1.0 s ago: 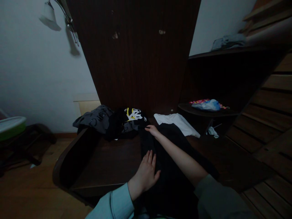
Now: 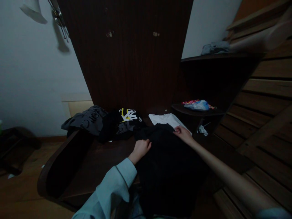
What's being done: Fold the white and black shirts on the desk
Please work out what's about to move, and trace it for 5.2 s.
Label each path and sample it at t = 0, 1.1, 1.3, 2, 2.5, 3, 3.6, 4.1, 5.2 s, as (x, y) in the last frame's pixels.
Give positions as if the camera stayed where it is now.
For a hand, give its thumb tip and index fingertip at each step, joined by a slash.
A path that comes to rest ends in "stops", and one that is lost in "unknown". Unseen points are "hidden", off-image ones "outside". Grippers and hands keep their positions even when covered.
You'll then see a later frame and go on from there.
black Nike T-shirt: (167, 167) (163, 173) (163, 174) (168, 175) (160, 173) (160, 172) (157, 171) (160, 168) (157, 169)
left hand: (150, 143)/(148, 145) (150, 138)/(152, 135) (154, 137)/(155, 134) (152, 136)/(155, 135) (151, 135)/(153, 132) (152, 137)/(154, 133) (153, 141)/(152, 133) (147, 139)/(150, 137) (136, 133)/(136, 133)
right hand: (173, 133)/(174, 131) (160, 145)/(156, 141) (159, 146)/(157, 141) (203, 171)/(198, 168) (195, 194)/(182, 183) (187, 217)/(173, 206) (165, 190)/(157, 167) (149, 133)/(148, 134) (149, 135)/(145, 134)

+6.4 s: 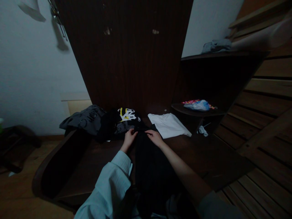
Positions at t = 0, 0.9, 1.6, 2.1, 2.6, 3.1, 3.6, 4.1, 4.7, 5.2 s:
black Nike T-shirt: (155, 170) (157, 168) (150, 155) (140, 154) (141, 153) (140, 155) (140, 154) (142, 154) (141, 153) (144, 153)
left hand: (138, 132)/(136, 131) (141, 144)/(140, 139) (134, 118)/(134, 118) (130, 134)/(131, 133) (135, 148)/(132, 150) (140, 145)/(137, 150) (125, 186)/(127, 171) (130, 197)/(132, 171) (131, 175)/(131, 174) (142, 171)/(144, 172)
right hand: (148, 134)/(144, 133) (156, 141)/(160, 139) (148, 116)/(148, 113) (145, 137)/(143, 130) (145, 144)/(144, 138) (145, 144)/(143, 138) (151, 177)/(148, 167) (157, 186)/(149, 178) (154, 178)/(150, 178) (143, 161)/(140, 156)

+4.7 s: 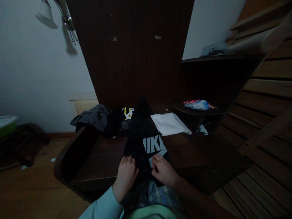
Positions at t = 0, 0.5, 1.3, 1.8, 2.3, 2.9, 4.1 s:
left hand: (135, 166)/(135, 166) (145, 162)/(146, 164) (133, 154)/(132, 144) (134, 157)/(135, 146) (134, 159)/(139, 156) (142, 143)/(142, 145) (144, 146)/(145, 140)
right hand: (155, 169)/(152, 169) (146, 154)/(143, 150) (145, 159)/(143, 146) (146, 156)/(145, 143) (153, 149)/(151, 144) (145, 130)/(145, 127) (148, 120)/(149, 120)

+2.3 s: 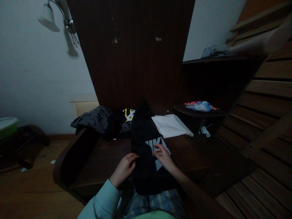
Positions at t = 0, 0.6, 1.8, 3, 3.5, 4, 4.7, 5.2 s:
left hand: (135, 162)/(140, 158) (143, 146)/(143, 147) (145, 148)/(146, 142) (148, 136)/(145, 131) stops
right hand: (154, 152)/(152, 146) (146, 132)/(146, 129) (149, 122)/(150, 122) (158, 148)/(155, 145) (176, 166)/(174, 164) (178, 168)/(176, 165) (175, 173)/(168, 171) (165, 175)/(160, 172)

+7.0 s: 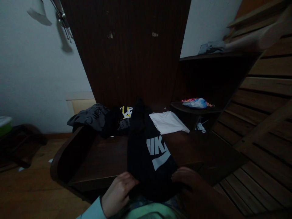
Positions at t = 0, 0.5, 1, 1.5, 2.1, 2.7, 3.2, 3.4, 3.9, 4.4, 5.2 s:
black Nike T-shirt: (148, 153) (149, 146) (145, 140) (145, 139) (150, 153) (148, 151) (149, 152) (149, 153) (152, 157) (149, 145) (146, 141)
left hand: (135, 191)/(143, 185) (136, 142)/(137, 147) (130, 138)/(128, 133) (131, 158)/(128, 146) (135, 158)/(135, 148) (130, 150)/(131, 144) (128, 181)/(137, 164) (129, 179)/(139, 170) (132, 152)/(131, 156) (131, 136)/(129, 137) (128, 133)/(127, 132)
right hand: (183, 186)/(172, 182) (166, 143)/(163, 142) (162, 132)/(162, 132) (165, 149)/(165, 144) (172, 152)/(172, 147) (166, 141)/(165, 137) (175, 179)/(166, 161) (176, 176)/(167, 167) (175, 143)/(172, 141) (160, 133)/(161, 134) (149, 155)/(145, 152)

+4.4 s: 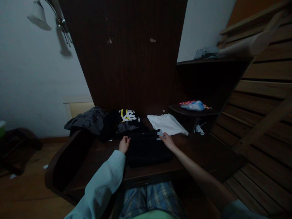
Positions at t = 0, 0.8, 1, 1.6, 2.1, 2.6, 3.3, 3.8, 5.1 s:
black Nike T-shirt: (148, 149) (145, 144) (143, 142) (152, 149) (155, 157) (151, 155) (144, 154) stops
left hand: (130, 139)/(128, 141) (127, 137)/(125, 135) (124, 133)/(124, 134) unknown
right hand: (159, 136)/(161, 138) (148, 159)/(145, 156) (146, 149)/(144, 150) (165, 139)/(165, 140) (169, 155)/(171, 150) (164, 161)/(167, 158) (167, 156)/(167, 160) (163, 163)/(169, 168) (165, 163)/(169, 162)

